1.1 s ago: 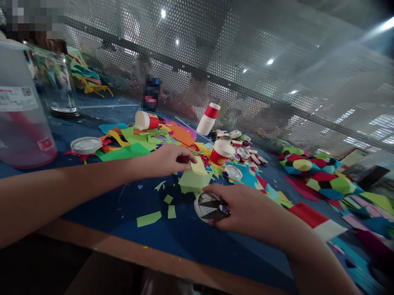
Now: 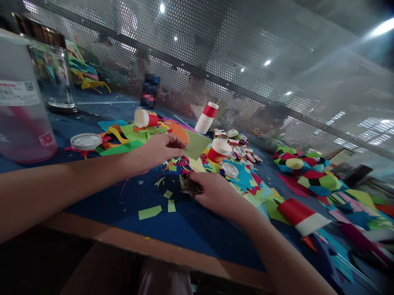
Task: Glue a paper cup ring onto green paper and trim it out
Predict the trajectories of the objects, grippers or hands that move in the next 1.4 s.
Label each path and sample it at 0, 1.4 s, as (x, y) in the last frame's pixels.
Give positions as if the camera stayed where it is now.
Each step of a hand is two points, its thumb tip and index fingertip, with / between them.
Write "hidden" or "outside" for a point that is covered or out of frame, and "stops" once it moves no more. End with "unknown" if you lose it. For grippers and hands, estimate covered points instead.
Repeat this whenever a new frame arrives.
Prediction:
black thread snips: (192, 188) (223, 162)
left hand: (186, 153)/(182, 151) (191, 162)/(188, 165)
right hand: (195, 192)/(191, 192) (205, 158)/(204, 159)

